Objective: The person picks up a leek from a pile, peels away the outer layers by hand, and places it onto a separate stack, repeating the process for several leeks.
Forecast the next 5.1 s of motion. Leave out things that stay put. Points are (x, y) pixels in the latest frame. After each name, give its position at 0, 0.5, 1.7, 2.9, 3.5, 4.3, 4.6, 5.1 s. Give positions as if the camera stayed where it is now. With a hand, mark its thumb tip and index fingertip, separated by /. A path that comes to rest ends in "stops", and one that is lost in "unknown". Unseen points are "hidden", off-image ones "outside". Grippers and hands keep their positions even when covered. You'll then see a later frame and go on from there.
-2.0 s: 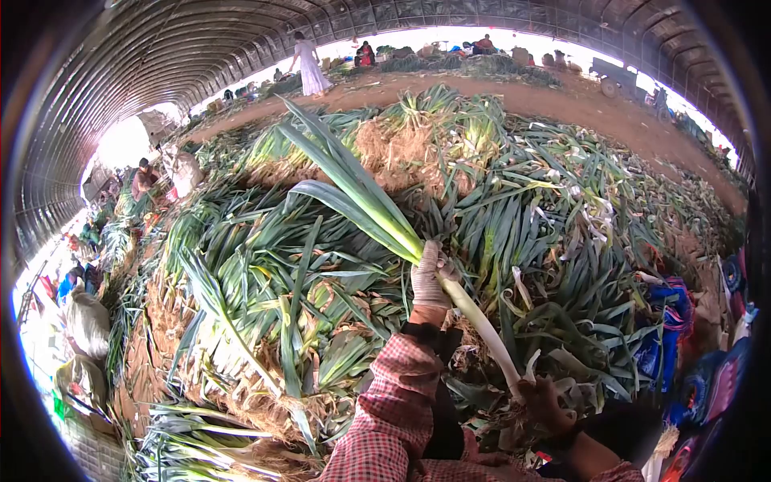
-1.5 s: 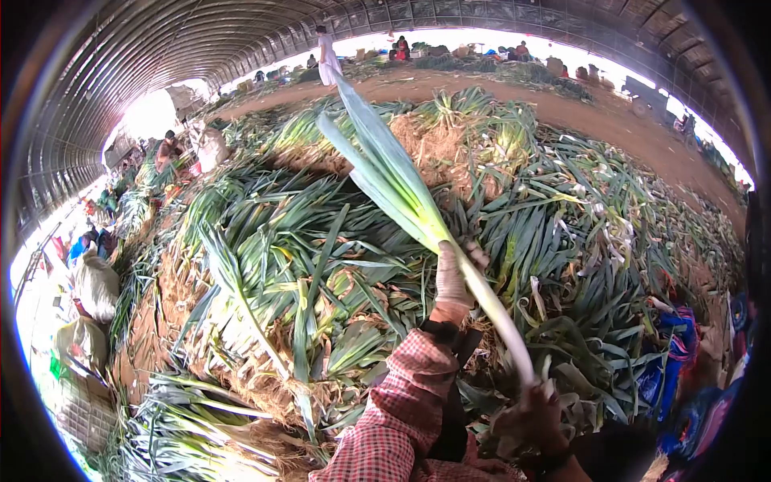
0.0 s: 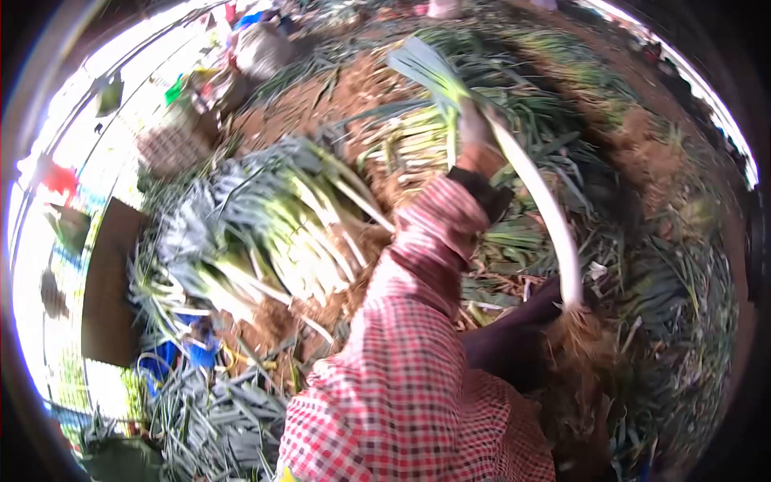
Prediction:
leek with long white stalk: (496, 128) (225, 222) hidden hidden hidden hidden hidden hidden
large leafy leek: hidden hidden (670, 304) (661, 346) (689, 294) (682, 275) (678, 273) (664, 273)
left hand: (462, 96)/(483, 109) (225, 181)/(219, 170) (651, 294)/(648, 295) (655, 297)/(653, 298) (674, 269)/(672, 272) (655, 237)/(664, 250) (665, 267)/(661, 273) (662, 281)/(661, 280)
right hand: (626, 430)/(630, 420) (618, 409)/(628, 400) (607, 384)/(615, 380) (622, 359)/(618, 359) (658, 322)/(659, 332) (652, 307)/(654, 304) (655, 311)/(658, 307) (639, 320)/(640, 318)

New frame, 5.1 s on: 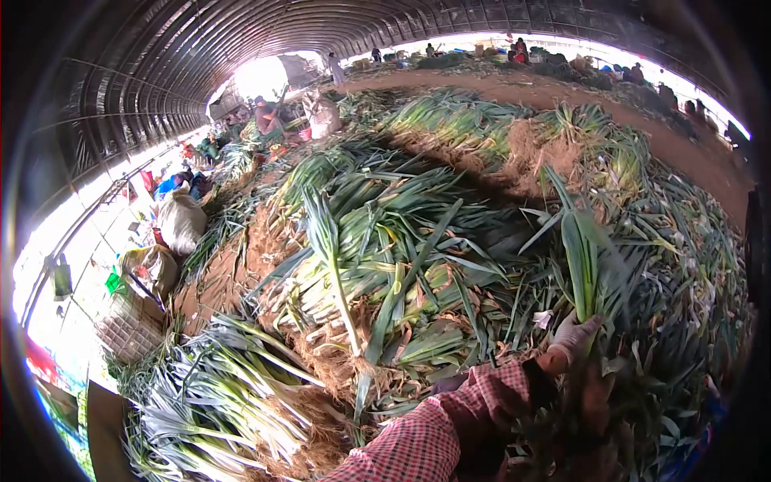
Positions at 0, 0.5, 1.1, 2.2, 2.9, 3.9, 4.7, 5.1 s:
large leafy leek: (585, 321) (546, 311) (492, 321) (589, 319) (537, 292) (557, 293) (517, 295) (567, 317)
left hand: (597, 313)/(598, 309) (536, 264)/(543, 272) (460, 268)/(470, 269) (561, 265)/(574, 270) (482, 255)/(505, 248) (538, 264)/(555, 279) (449, 253)/(486, 256) (501, 260)/(532, 271)
right hand: (591, 364)/(593, 358) (622, 384)/(616, 393) unknown

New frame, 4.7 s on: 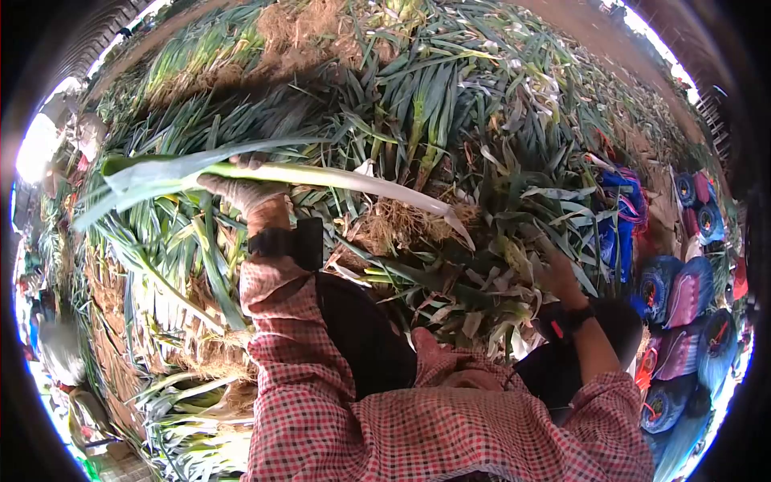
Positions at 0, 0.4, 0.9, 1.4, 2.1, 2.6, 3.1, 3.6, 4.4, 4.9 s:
large leafy leek: (283, 174) (328, 165) (326, 186) (299, 187) (282, 200) (138, 406) (164, 468) (188, 478) outside outside
left hand: (196, 182)/(232, 156) (242, 149)/(286, 136) (257, 154)/(277, 151) (202, 184)/(229, 163) (194, 205)/(218, 188) (99, 411)/(107, 395) (141, 475)/(145, 465) outside/(167, 480) outside outside
right hand: (534, 262)/(533, 245) (400, 200)/(403, 191) (434, 197)/(432, 200) (539, 227)/(541, 228) (520, 207)/(521, 188) (300, 333)/(275, 324) (283, 416)/(271, 420) (281, 431)/(270, 433) (282, 447)/(272, 444) (318, 473)/(312, 472)

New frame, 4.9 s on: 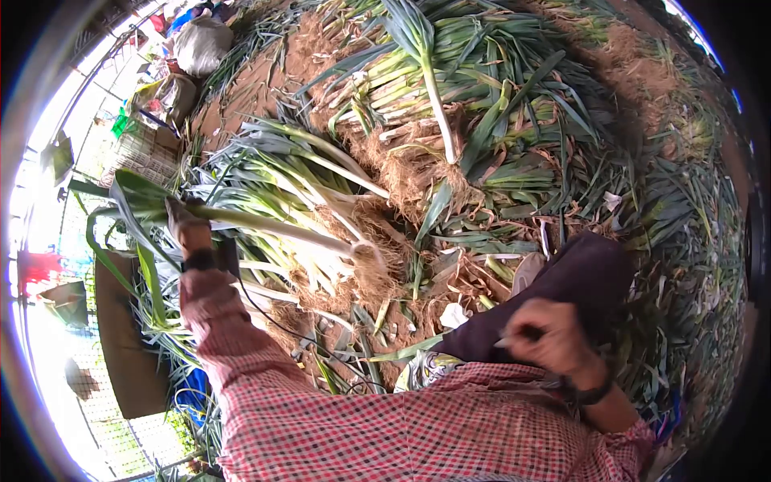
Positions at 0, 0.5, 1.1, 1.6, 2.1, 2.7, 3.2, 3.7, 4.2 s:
slender peeled leek: (428, 75) (428, 75) (358, 57) (367, 154) hidden hidden hidden hidden hidden
leek with straight green leaves: (665, 247) (665, 247) (665, 247) (665, 247) (655, 240) (696, 270) (702, 258) (681, 220) (686, 242)
left hand: (174, 197)/(182, 195) (417, 118)/(399, 108) (353, 119)/(350, 109) (363, 129)/(344, 120) (668, 236)/(665, 228) (678, 221)/(675, 216) (708, 233)/(703, 240) (684, 208)/(668, 202) (691, 223)/(687, 224)
right hand: (516, 338)/(519, 333) (620, 323)/(624, 309) (611, 338)/(613, 321) (603, 312)/(602, 311) (615, 252)/(617, 255) (664, 291)/(665, 286) (672, 312)/(679, 294) (676, 255)/(680, 254) (684, 259)/(685, 257)

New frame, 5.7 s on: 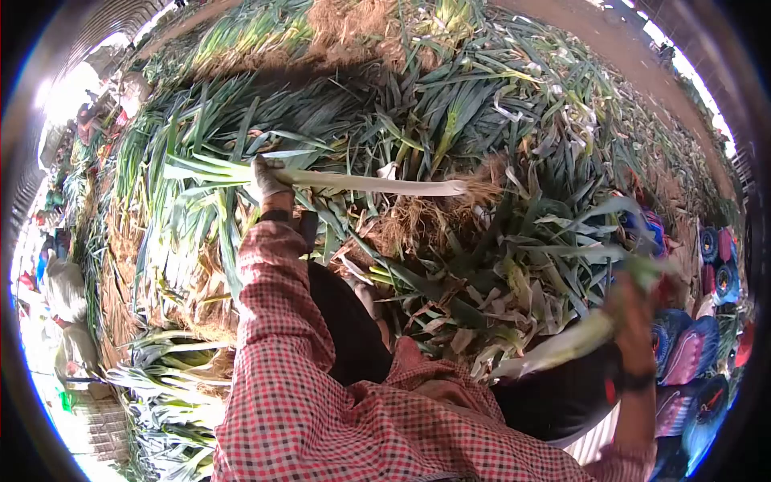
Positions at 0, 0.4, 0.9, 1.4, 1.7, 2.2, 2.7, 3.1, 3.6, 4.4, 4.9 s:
leek with straight green leaves: (301, 178) (335, 144) (329, 147) (288, 189) (236, 243) (199, 280) (119, 327) hidden hidden hidden hidden
thick leek with broad leaves: (451, 130) (451, 130) (451, 130) (451, 130) (451, 130) (451, 130) (451, 130) (451, 130) (441, 143) (478, 199) (428, 167)
left hand: (257, 155)/(264, 160) (295, 118)/(295, 110) (266, 126)/(305, 115) (197, 176)/(229, 149) (145, 229)/(170, 195) (114, 256)/(132, 221) (69, 343)/(69, 330) (118, 309)/(117, 303) (374, 172)/(377, 172) (424, 155)/(425, 155) (408, 137)/(417, 134)
right hand: (621, 288)/(614, 281) (402, 191)/(408, 160) (412, 230)/(431, 203) (420, 232)/(417, 218) (403, 257)/(407, 243) (377, 333)/(380, 308) (494, 297)/(493, 267) (445, 279)/(441, 266) (412, 187)/(421, 183) (468, 246)/(470, 235) (446, 180)/(458, 186)

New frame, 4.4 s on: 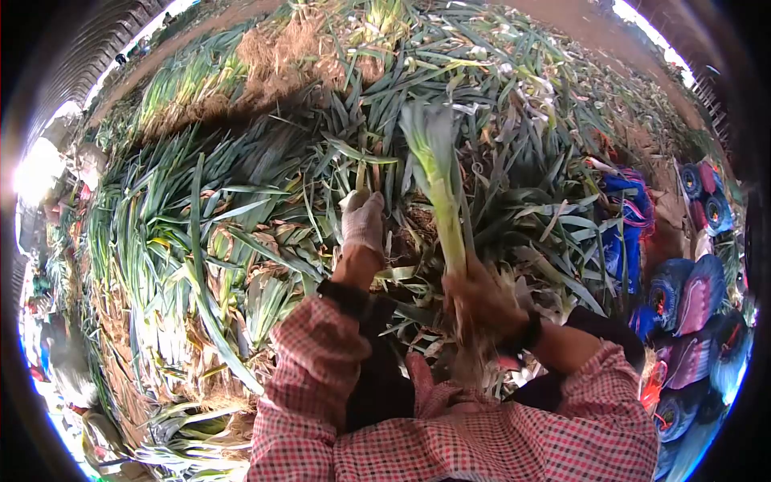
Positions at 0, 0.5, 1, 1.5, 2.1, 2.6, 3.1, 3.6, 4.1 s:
thick leek with broad leaves: (448, 223) (385, 208) (387, 227) (421, 217) (400, 216) (412, 224) (390, 218) (419, 244) (316, 237)
left hand: (378, 190)/(380, 188) (352, 187)/(364, 174) (349, 184)/(355, 178) (405, 207)/(399, 197) (371, 206)/(379, 203) (370, 198)/(375, 194) (397, 210)/(408, 206) (419, 237)/(433, 231) (282, 214)/(291, 216)
right hand: (447, 280)/(447, 265) (406, 226)/(422, 224) (402, 213)/(407, 226) (417, 213)/(429, 188) (424, 226)/(415, 230) (440, 300)/(438, 283) (429, 272)/(435, 258) (449, 286)/(441, 273) (464, 248)/(460, 248)

